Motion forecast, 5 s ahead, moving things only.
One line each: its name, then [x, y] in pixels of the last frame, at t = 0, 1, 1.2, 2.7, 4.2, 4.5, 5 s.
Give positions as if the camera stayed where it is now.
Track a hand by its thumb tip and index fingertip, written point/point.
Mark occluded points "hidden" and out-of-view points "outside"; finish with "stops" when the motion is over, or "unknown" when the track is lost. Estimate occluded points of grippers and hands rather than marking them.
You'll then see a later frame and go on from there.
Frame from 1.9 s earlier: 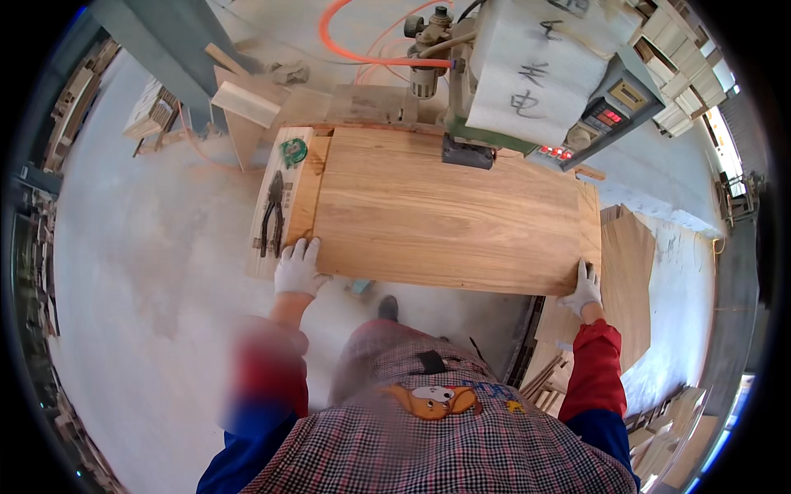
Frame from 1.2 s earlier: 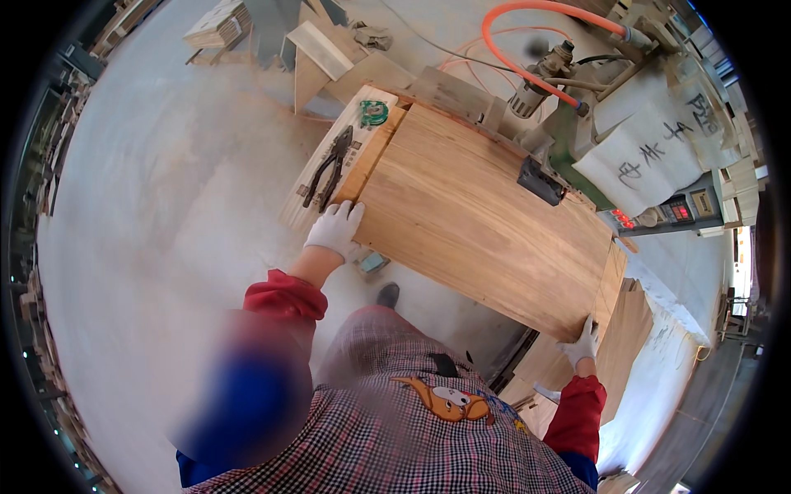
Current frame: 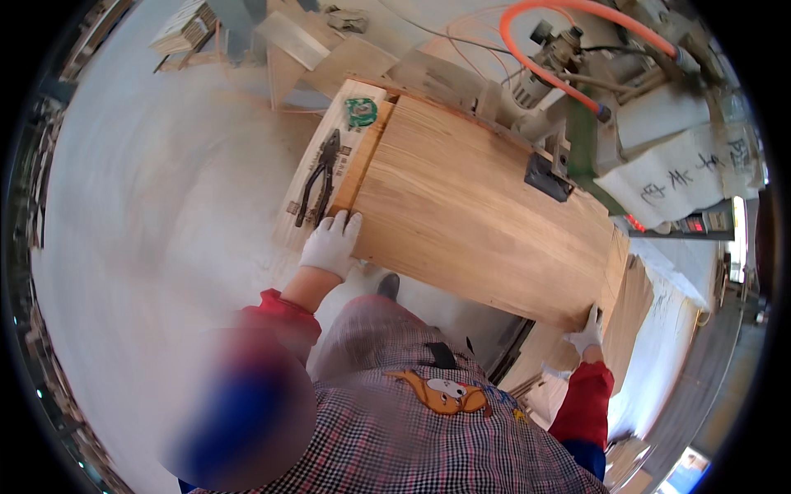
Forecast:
wooden panel: [482, 212] [510, 233] [511, 234] [514, 231] [498, 223] [510, 236] [511, 231]
left hand: [353, 259]/[356, 214] [341, 245]/[349, 187] [339, 244]/[348, 185] [339, 246]/[346, 189] [347, 245]/[355, 189] [341, 245]/[349, 188] [336, 241]/[347, 190]
right hand: [565, 339]/[599, 302] [564, 326]/[592, 297] [564, 325]/[591, 294] [560, 328]/[589, 296] [537, 338]/[567, 333] [564, 322]/[585, 310] [563, 325]/[582, 313]

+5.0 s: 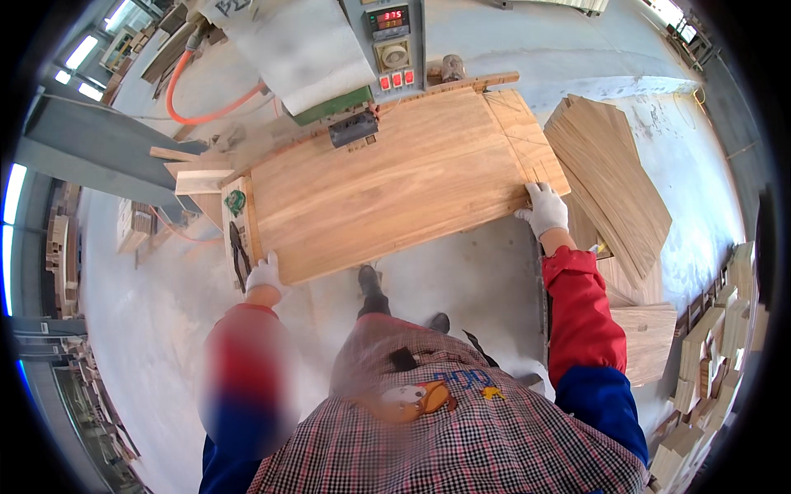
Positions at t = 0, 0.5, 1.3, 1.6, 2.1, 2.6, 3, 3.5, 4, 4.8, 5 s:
wooden panel: [386, 185] [389, 185] [370, 196] [416, 226] [487, 307] [559, 384] [591, 379] [624, 357] [654, 340] stops
wooden panel: [612, 179] [612, 179] [612, 179] [612, 179] [612, 179] [612, 179] [612, 179] [612, 179] [601, 195] [603, 240] [611, 287]
left hand: [286, 289]/[269, 252] [289, 291]/[269, 252] [296, 288]/[276, 247] [340, 329]/[341, 302] [371, 302]/[375, 284] [500, 335]/[504, 322] [520, 332]/[523, 317] [577, 330]/[578, 317] [550, 154]/[547, 144] [560, 177]/[542, 174] [588, 215]/[571, 219]
right hand: [521, 215]/[531, 189] [521, 214]/[531, 190] [482, 257]/[504, 237] [419, 303]/[413, 297] [485, 394]/[484, 387] [505, 428]/[499, 421] [509, 422]/[514, 418] [557, 410]/[562, 414] [609, 329]/[612, 329] [633, 338]/[624, 344] [628, 394]/[618, 396]

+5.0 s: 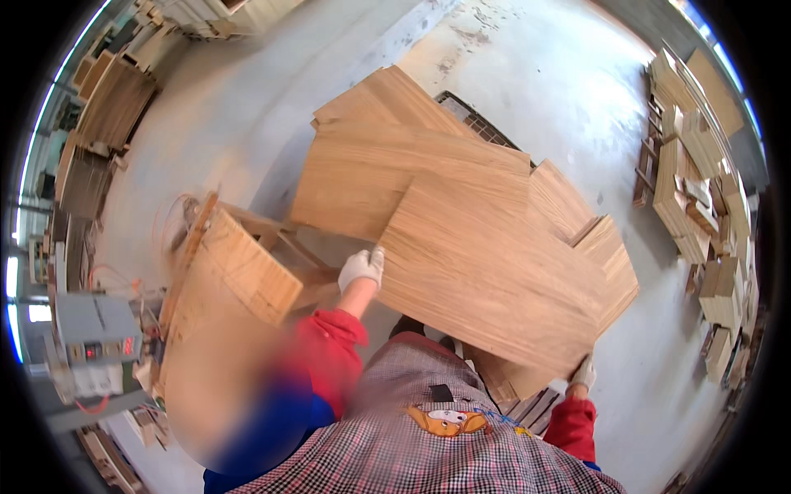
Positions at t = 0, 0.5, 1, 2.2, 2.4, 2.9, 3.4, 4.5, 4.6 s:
wooden panel: [488, 272] [408, 311] [268, 356] [228, 339] [231, 336] [229, 332] [261, 288] [229, 331] [226, 331]
left hand: [379, 249]/[371, 261] [282, 384]/[288, 386] [240, 440]/[244, 439] [233, 438]/[207, 428] stops
right hand: [591, 352]/[584, 354] [573, 326]/[567, 317] [383, 299]/[389, 282] [313, 312]/[282, 260] [319, 309]/[287, 257] [314, 307]/[284, 254] [312, 309]/[282, 256] [319, 303]/[291, 248] [314, 307]/[287, 250]

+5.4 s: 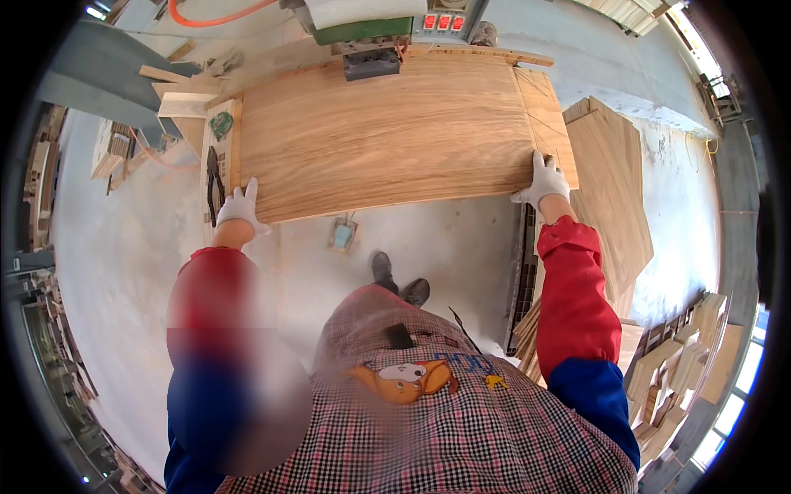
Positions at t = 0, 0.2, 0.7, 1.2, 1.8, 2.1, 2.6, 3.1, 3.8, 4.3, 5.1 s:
wooden panel: [386, 136] [387, 136] [400, 128] [396, 128] [398, 131] [394, 133] [396, 159] [482, 239] [558, 367] [583, 365] [614, 349]
left hand: [265, 232]/[251, 178] [264, 230]/[250, 177] [266, 233]/[249, 180] [266, 233]/[250, 180] [264, 232]/[250, 178] [267, 232]/[251, 178] [305, 270]/[294, 219] [330, 225]/[334, 220] [513, 308]/[510, 292] [551, 321]/[556, 308] [532, 132]/[528, 121]
right hand: [520, 202]/[540, 152] [519, 201]/[539, 151] [518, 204]/[539, 156] [516, 205]/[539, 156] [516, 205]/[539, 155] [516, 202]/[540, 156] [401, 279]/[409, 264] [476, 328]/[474, 324] [491, 406]/[485, 397] [516, 403]/[519, 402] [597, 300]/[596, 308]

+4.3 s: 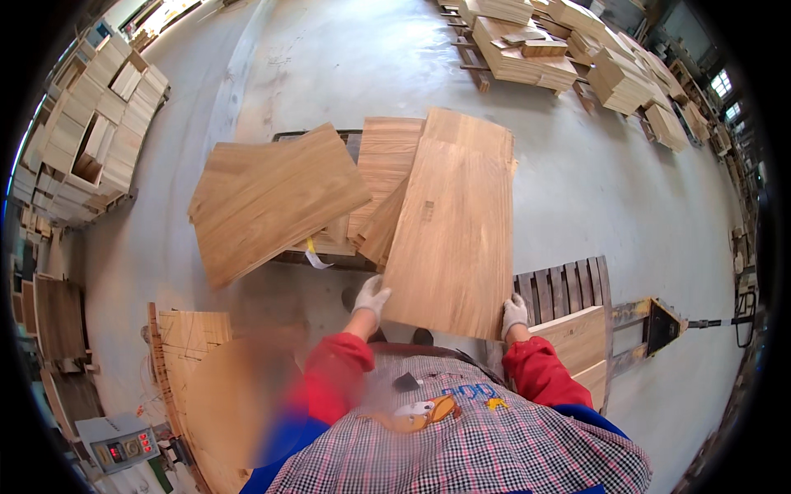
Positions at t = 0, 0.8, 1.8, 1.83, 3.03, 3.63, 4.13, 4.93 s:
wooden panel: [454, 235] [442, 185] stops
wooden panel: [279, 201] [281, 207] [284, 98] [269, 103] [253, 421] [221, 440] [219, 436] [231, 435]
left hand: [391, 291]/[382, 276] [224, 286]/[217, 284] [240, 185]/[217, 165] [207, 169]/[200, 149] outside/[290, 485] outside outside outside
right hand: [507, 300]/[509, 291] [387, 200]/[402, 193] [308, 0]/[308, 6] [280, 11]/[277, 21] [289, 353]/[288, 350] [256, 403]/[265, 402] [239, 351]/[228, 330] [262, 330]/[226, 307]

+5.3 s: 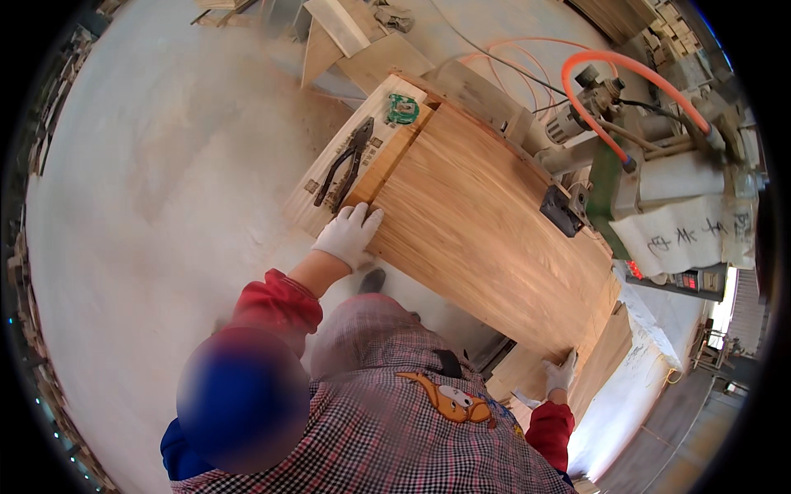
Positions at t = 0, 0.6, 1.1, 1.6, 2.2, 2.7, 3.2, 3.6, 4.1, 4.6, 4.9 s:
wooden panel: [492, 235] [492, 230] [495, 231] [500, 250] [513, 264] [515, 259] [511, 256] [511, 257] [514, 260] [502, 246] [509, 275]
left hand: [369, 258]/[380, 211] [369, 256]/[383, 209] [369, 260]/[383, 211] [358, 249]/[374, 197] [350, 234]/[369, 186] [350, 240]/[366, 195] [350, 240]/[366, 199] [351, 240]/[366, 196] [350, 239]/[368, 196] [355, 239]/[372, 194] [363, 289]/[391, 245]
right hand: [544, 363]/[573, 348] [545, 366]/[575, 347] [542, 369]/[572, 350] [542, 360]/[572, 345] [540, 357]/[570, 344] [541, 360]/[568, 347] [539, 360]/[569, 346] [537, 358]/[569, 344] [538, 359]/[569, 345] [518, 351]/[553, 355] [425, 343]/[426, 331]

